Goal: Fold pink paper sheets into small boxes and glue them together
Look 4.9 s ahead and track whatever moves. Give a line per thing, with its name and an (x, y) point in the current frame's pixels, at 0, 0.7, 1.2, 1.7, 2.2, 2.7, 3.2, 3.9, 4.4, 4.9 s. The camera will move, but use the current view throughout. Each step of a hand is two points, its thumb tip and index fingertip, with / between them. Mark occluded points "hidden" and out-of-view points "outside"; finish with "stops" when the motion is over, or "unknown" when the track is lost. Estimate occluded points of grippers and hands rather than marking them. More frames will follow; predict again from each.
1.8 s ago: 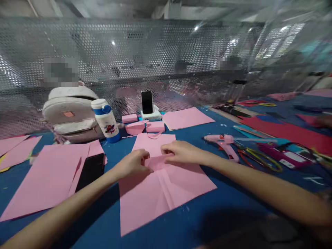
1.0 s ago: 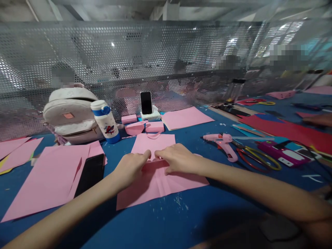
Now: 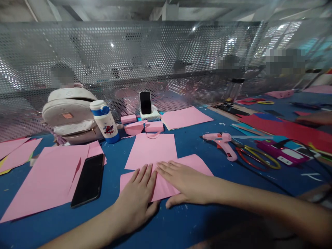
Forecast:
creased pink paper sheet: (163, 181) (164, 182) (165, 182) (155, 176) (156, 167) (147, 154) (129, 146) (118, 131) (154, 146) (152, 148)
left hand: (157, 202)/(158, 172) (137, 225)/(134, 180) (163, 181)/(156, 168) (157, 161)/(151, 160) (149, 152)/(145, 158) (133, 138)/(128, 143) (103, 124)/(99, 126) (107, 118)/(102, 127) (182, 198)/(174, 174) (145, 144)/(146, 139)
right hand: (166, 207)/(156, 170) (194, 191)/(186, 160) (167, 174)/(167, 163) (156, 157)/(157, 160) (160, 150)/(161, 153) (161, 142)/(164, 145) (160, 139)/(162, 141) (162, 127)/(150, 138) (161, 148)/(158, 148) (161, 144)/(156, 141)

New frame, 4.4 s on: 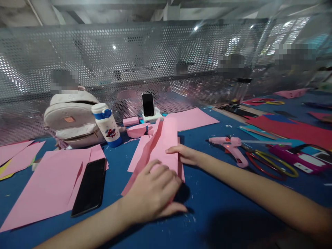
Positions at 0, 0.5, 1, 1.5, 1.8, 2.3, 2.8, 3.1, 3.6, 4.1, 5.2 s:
creased pink paper sheet: (158, 152) (155, 154) (149, 149) (157, 156) (154, 151) (154, 149) (154, 147) (154, 145) (152, 155) (146, 177) (158, 146)
left hand: (190, 214)/(181, 183) (148, 149)/(149, 144) (144, 146)/(144, 146) (154, 150)/(155, 147) (144, 144)/(140, 147) (141, 142)/(137, 146) (139, 143)/(136, 146) (138, 143)/(134, 147) (138, 149)/(124, 154) (140, 153)/(137, 153) (142, 167)/(137, 149)
right hand: (165, 154)/(162, 153) (165, 149)/(159, 146) (164, 139)/(160, 134) (161, 155)/(167, 130) (169, 142)/(163, 135) (166, 139)/(166, 141) (167, 138)/(167, 139) (167, 137)/(167, 139) (167, 141)/(171, 143) (198, 203)/(180, 190) (179, 141)/(175, 134)

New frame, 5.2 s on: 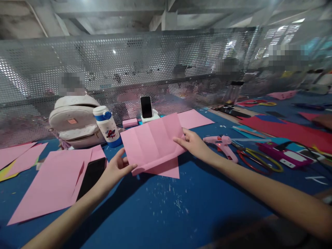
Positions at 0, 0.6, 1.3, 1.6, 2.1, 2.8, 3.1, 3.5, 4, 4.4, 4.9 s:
creased pink paper sheet: (154, 144) (152, 128) (151, 130) (151, 132) (152, 135) (150, 128) (152, 129) (145, 154) (134, 155) (137, 145) (120, 131)
left hand: (139, 162)/(135, 147) (136, 143)/(131, 133) (134, 147)/(133, 141) (133, 149)/(134, 144) (132, 148)/(134, 146) (124, 134)/(130, 132) (123, 124)/(123, 126) (139, 114)/(135, 118) (133, 110)/(136, 116) (133, 111)/(132, 116) (104, 99)/(104, 101)
right hand: (172, 139)/(170, 133) (175, 135)/(172, 131) (175, 140)/(174, 132) (177, 139)/(176, 131) (178, 139)/(178, 134) (180, 131)/(180, 127) (181, 134)/(180, 130) (163, 126)/(159, 123) (137, 120)/(141, 130) (139, 122)/(144, 130) (143, 125)/(147, 130)

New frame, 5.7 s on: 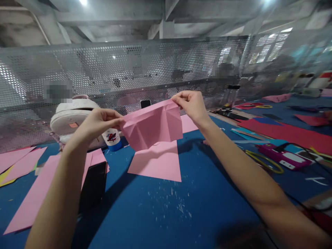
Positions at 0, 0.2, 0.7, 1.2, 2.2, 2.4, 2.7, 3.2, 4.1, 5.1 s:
creased pink paper sheet: (154, 127) (155, 140) (149, 146) (144, 148) (157, 124) (158, 123) (158, 123) (172, 120) (147, 135) (153, 131)
left hand: (126, 122)/(125, 123) (142, 129)/(142, 130) (149, 123)/(143, 132) (146, 124)/(146, 132) (135, 120)/(134, 123) (133, 119)/(132, 122) (131, 117)/(131, 120) (144, 115)/(142, 105) (142, 117)/(139, 108) (125, 117)/(121, 105)
right hand: (171, 98)/(171, 101) (162, 105)/(163, 108) (155, 107)/(154, 116) (154, 113)/(156, 115) (173, 99)/(176, 101) (176, 98)/(178, 99) (176, 98)/(178, 100) (174, 95)/(178, 100) (158, 131)/(140, 121) unknown

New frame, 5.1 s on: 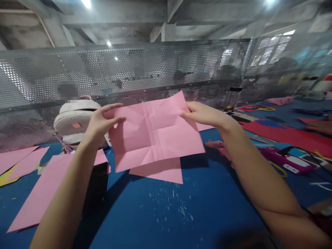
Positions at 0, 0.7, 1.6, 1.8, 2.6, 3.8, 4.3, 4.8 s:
creased pink paper sheet: (155, 133) (155, 149) (152, 124) (157, 134) (153, 116) (150, 98) (145, 112) (148, 118)
left hand: (128, 118)/(124, 106) (123, 105)/(127, 103) (133, 123)/(132, 116) (133, 125)/(135, 122) (126, 116)/(126, 106) (125, 108)/(125, 116) (123, 110)/(123, 117) (131, 116)/(130, 112)

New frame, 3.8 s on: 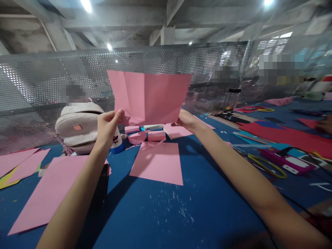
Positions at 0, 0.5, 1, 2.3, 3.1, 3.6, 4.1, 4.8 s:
creased pink paper sheet: (150, 100) (145, 114) (148, 120) (145, 126) (164, 180) (163, 177) (166, 179) (168, 186)
left hand: (125, 110)/(125, 118) (123, 112)/(124, 118) (131, 118)/(130, 114) (154, 128)/(154, 101) (142, 159)/(134, 137) (144, 165)/(141, 167) (146, 171)/(146, 173) (148, 170)/(151, 176)
right hand: (167, 114)/(165, 113) (165, 112)/(165, 101) (166, 112)/(164, 105) (147, 127)/(143, 110) (174, 158)/(170, 152) (173, 153)/(176, 159) (172, 156)/(176, 159) (170, 158)/(168, 155)

